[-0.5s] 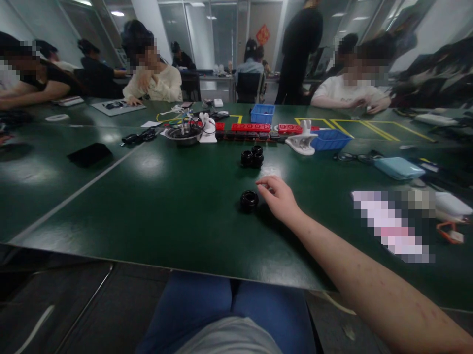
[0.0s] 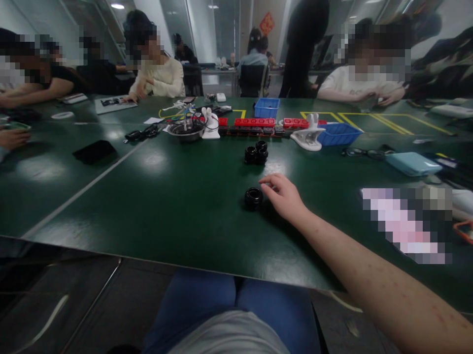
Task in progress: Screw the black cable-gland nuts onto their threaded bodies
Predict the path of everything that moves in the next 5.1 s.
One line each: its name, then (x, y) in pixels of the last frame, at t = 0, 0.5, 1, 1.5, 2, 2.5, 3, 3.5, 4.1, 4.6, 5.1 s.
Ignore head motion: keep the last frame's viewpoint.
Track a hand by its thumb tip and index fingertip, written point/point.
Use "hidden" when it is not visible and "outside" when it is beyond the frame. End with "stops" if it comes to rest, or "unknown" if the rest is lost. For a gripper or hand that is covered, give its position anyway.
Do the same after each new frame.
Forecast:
right hand: (263, 186)/(259, 186) (260, 187)/(257, 182) (253, 199)/(249, 188) (245, 203)/(239, 193) (253, 200)/(259, 213) (258, 189)/(254, 174) (253, 195)/(252, 186) (253, 197)/(251, 189) (253, 199)/(251, 190) (251, 201)/(245, 190) (244, 215)/(248, 216)

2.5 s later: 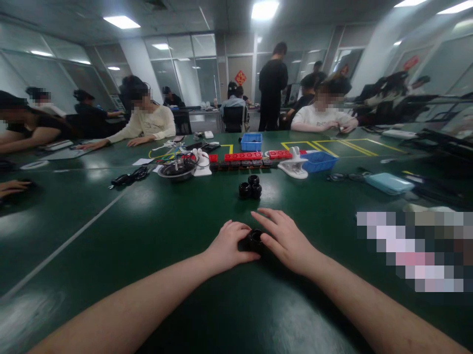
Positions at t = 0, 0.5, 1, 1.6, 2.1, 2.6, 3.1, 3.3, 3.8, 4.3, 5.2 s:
right hand: (260, 234)/(253, 215) (256, 241)/(253, 229) (256, 242)/(252, 233) (257, 245)/(252, 233) (255, 249)/(246, 236) (251, 270)/(255, 269) (269, 223)/(268, 223) (266, 226)/(264, 227) (259, 246)/(254, 235) (260, 246)/(254, 236) (255, 253)/(247, 237)

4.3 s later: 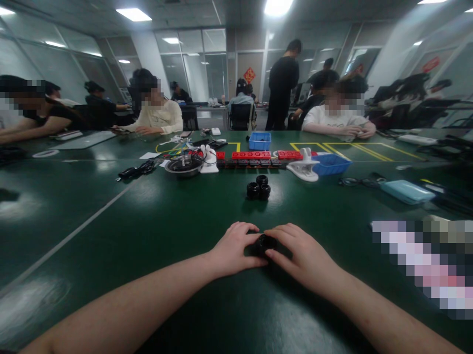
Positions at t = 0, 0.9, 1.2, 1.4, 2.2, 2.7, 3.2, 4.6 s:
right hand: (270, 251)/(264, 240) (265, 258)/(256, 240) (264, 260)/(257, 251) (269, 254)/(266, 262) (270, 244)/(264, 221) (268, 252)/(260, 240) (267, 248)/(261, 236) (262, 263)/(252, 250)

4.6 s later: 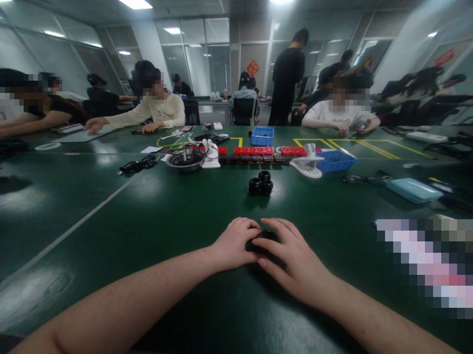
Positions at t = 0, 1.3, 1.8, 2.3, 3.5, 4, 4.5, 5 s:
right hand: (263, 258)/(253, 246) (268, 246)/(264, 231) (271, 250)/(265, 236) (269, 251)/(265, 236) (256, 263)/(251, 253) (269, 249)/(278, 264) (272, 237)/(272, 231) (267, 246)/(268, 235)

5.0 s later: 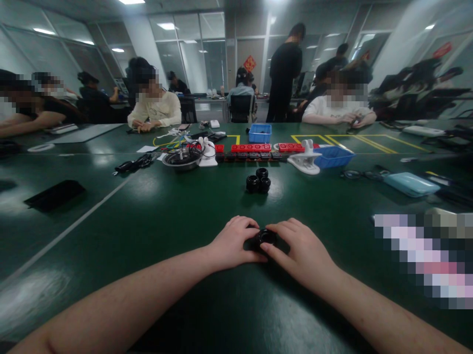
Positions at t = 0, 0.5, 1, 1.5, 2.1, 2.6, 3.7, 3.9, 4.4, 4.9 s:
right hand: (265, 244)/(265, 233) (265, 243)/(265, 233) (268, 245)/(265, 233) (268, 248)/(267, 233) (266, 248)/(270, 234) (263, 251)/(269, 233) (259, 265)/(263, 273) (268, 243)/(280, 261) (271, 231)/(270, 231) (268, 246)/(266, 235)

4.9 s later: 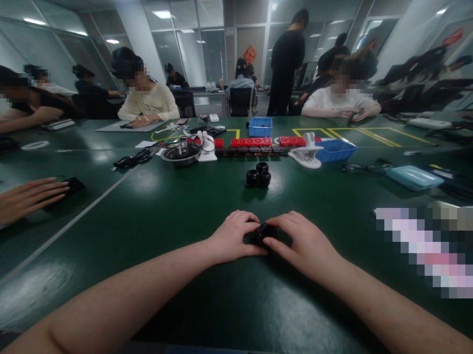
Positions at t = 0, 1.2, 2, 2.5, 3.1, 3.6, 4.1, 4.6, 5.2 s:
right hand: (268, 239)/(266, 229) (268, 238)/(266, 229) (266, 238)/(263, 227) (258, 250)/(252, 233) (271, 231)/(280, 242) (271, 229)/(269, 224) (269, 237)/(265, 227) stops

